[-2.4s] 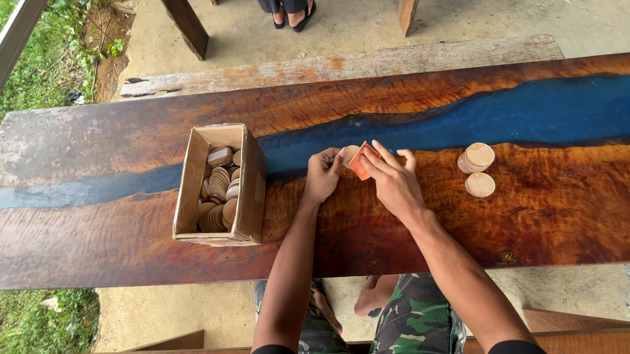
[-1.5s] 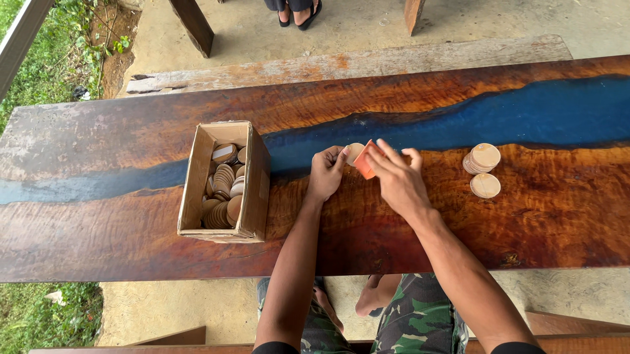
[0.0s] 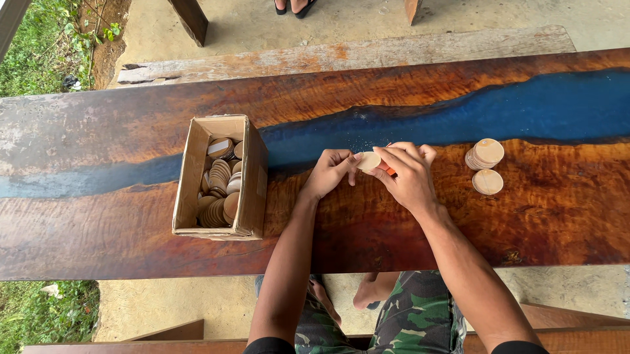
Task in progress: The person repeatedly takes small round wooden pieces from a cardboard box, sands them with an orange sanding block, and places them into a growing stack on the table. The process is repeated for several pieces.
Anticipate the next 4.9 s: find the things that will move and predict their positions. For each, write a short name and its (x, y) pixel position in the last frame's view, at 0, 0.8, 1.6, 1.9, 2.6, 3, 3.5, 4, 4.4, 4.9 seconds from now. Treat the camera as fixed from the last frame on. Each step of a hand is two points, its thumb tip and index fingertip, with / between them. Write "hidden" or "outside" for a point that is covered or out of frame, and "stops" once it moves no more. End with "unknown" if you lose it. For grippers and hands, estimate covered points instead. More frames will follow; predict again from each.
round wooden disc: (367, 161) (368, 157) (371, 159) (367, 157) (370, 158) (389, 158) (498, 186) (488, 180) stops
left hand: (363, 154)/(359, 175) (362, 152)/(359, 169) (364, 152)/(359, 178) (362, 149)/(358, 171) (362, 147)/(360, 170) (347, 138)/(352, 158) (344, 135)/(350, 154) (342, 134)/(349, 154) (342, 134)/(349, 154) (373, 128)/(379, 144)
right hand: (368, 171)/(374, 150) (368, 169)/(376, 144) (368, 170)/(378, 145) (364, 172)/(376, 147) (367, 171)/(371, 144) (379, 174)/(390, 147) (477, 195)/(504, 180) (472, 186)/(496, 174) (470, 184)/(495, 172) (461, 169)/(511, 140)

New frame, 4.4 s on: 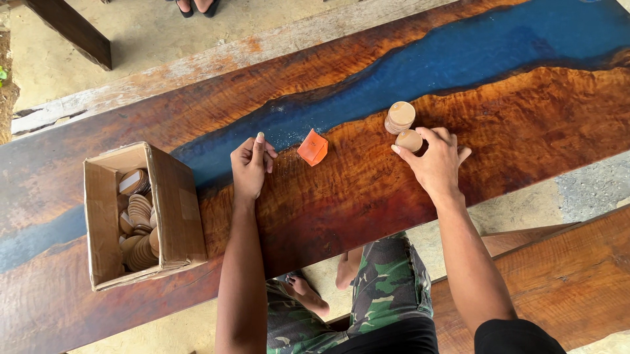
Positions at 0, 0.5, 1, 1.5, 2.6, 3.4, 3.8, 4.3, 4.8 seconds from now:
round wooden disc: (156, 241) (156, 241) (156, 241) (260, 158) (292, 144) (290, 153) (291, 145) (293, 147) (295, 153)
left hand: (261, 134)/(275, 152) (291, 120)/(302, 134) (393, 112)/(395, 128) (393, 110)/(393, 126) (295, 158)/(293, 158) (280, 150)/(283, 169) (283, 148)/(287, 163) (287, 153)/(287, 164) (286, 147)/(295, 164)
right hand: (396, 150)/(416, 132) (375, 141)/(408, 103) (252, 144)/(250, 137) (260, 156)/(265, 148) (300, 145)/(299, 135) (292, 165)/(293, 138) (292, 161)/(290, 129) (291, 164)/(288, 133) (284, 169)/(287, 135)

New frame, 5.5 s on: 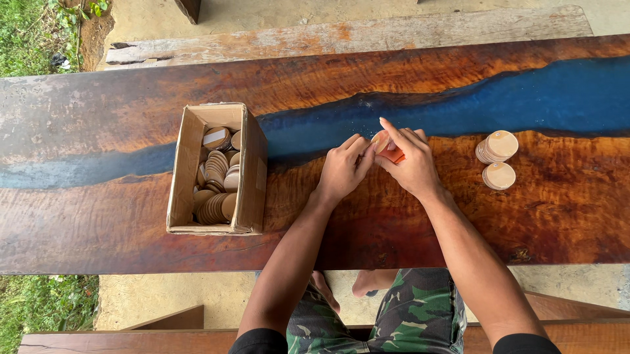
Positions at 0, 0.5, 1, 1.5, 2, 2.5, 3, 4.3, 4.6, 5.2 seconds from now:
orange sandpaper: (395, 155) (395, 155) (386, 151) (384, 132) (376, 145) (371, 153) (379, 143) (380, 142) (375, 146) (372, 153)
round wooden disc: (380, 142) (375, 143) (361, 132) (374, 145) (366, 138) stops
left hand: (371, 147)/(370, 153) (365, 136)/(368, 155) (351, 132)/(358, 145) (365, 140)/(365, 159) (356, 136)/(360, 154) stops
right hand: (369, 156)/(381, 122) (369, 164)/(383, 130) (386, 166)/(391, 148) (394, 143)/(382, 134) (391, 152)/(371, 146) (387, 160)/(366, 159) (389, 155)/(371, 151) (389, 154)/(371, 151) (386, 156)/(367, 153) (384, 159)/(365, 157)

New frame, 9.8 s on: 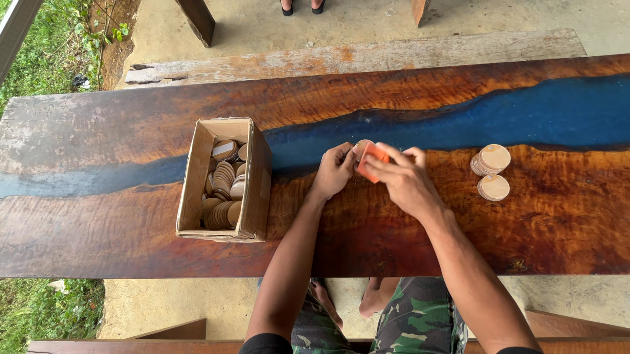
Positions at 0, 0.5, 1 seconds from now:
orange sandpaper: (372, 162) (370, 162) (382, 153)

